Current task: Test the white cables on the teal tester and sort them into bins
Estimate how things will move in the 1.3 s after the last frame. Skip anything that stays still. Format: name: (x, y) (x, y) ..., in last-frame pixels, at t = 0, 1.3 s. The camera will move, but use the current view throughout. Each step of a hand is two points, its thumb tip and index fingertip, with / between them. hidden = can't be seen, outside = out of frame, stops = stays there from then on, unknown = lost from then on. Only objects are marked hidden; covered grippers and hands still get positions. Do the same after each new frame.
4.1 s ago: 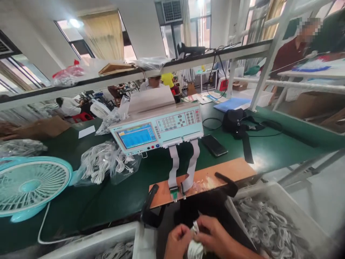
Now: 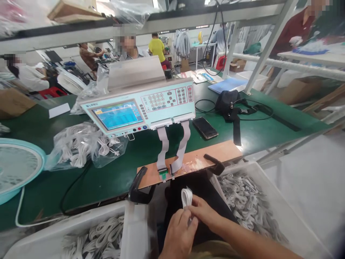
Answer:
coiled white cable: (187, 199) (177, 200)
left hand: (191, 227)/(198, 218) (173, 191)/(172, 189)
right hand: (186, 209)/(188, 206) (175, 185)/(177, 191)

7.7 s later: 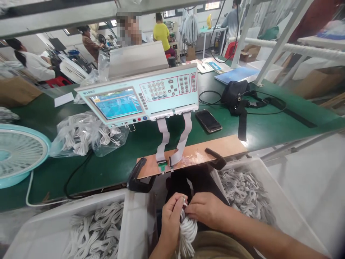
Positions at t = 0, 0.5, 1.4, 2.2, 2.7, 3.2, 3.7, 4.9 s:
coiled white cable: (188, 226) (181, 216) (172, 190) (172, 190) (171, 187) (172, 187) (172, 185) (182, 201)
coiled white cable: (184, 248) (178, 234) (168, 213) (152, 220) (161, 214) hidden hidden (171, 225)
left hand: (183, 197)/(187, 201) (184, 195)/(186, 202) (170, 180)/(169, 178) (168, 181)/(168, 191) (164, 177)/(167, 184) (162, 175)/(168, 182) (163, 172)/(168, 180) (174, 182)/(178, 191)
right hand: (189, 214)/(187, 215) (184, 222)/(190, 224) (170, 174)/(175, 181) (169, 174)/(174, 181) (169, 172)/(172, 179) (168, 173)/(169, 179) (169, 173)/(168, 178) (179, 181)/(178, 186)

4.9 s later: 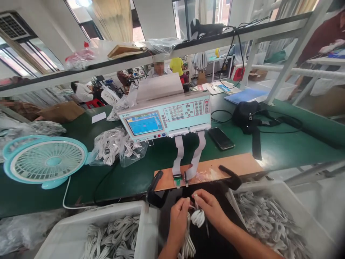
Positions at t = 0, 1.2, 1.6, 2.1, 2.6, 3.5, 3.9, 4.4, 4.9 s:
coiled white cable: (198, 217) (187, 203) (188, 203) (188, 201) (196, 207) hidden hidden hidden hidden
coiled white cable: (187, 243) (180, 230) hidden hidden hidden (206, 210) (203, 207) (198, 223) (190, 232)
left hand: (190, 197)/(194, 207) (180, 190)/(183, 199) (178, 189)/(182, 198) (176, 186)/(178, 197) (186, 190)/(190, 202) (207, 232)/(202, 240) (205, 229)/(206, 233) (190, 210)/(192, 213) (193, 204)/(191, 211)
right hand: (195, 196)/(194, 201) (185, 186)/(186, 194) (185, 187)/(183, 193) unknown

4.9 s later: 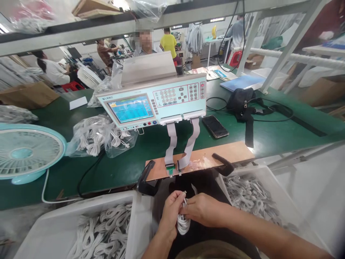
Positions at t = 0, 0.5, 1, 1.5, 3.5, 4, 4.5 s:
coiled white cable: (183, 219) (182, 191) (181, 189) (180, 191) (180, 193) (180, 188) (178, 187)
left hand: (186, 193)/(184, 199) (176, 183)/(177, 184) (175, 184)/(177, 186) (172, 182)/(177, 185) unknown
right hand: (186, 215)/(183, 218) (181, 179)/(182, 184) (179, 178)/(181, 184) (178, 176)/(179, 182) (175, 180)/(175, 182) (178, 179)/(178, 185) (177, 184)/(181, 189)

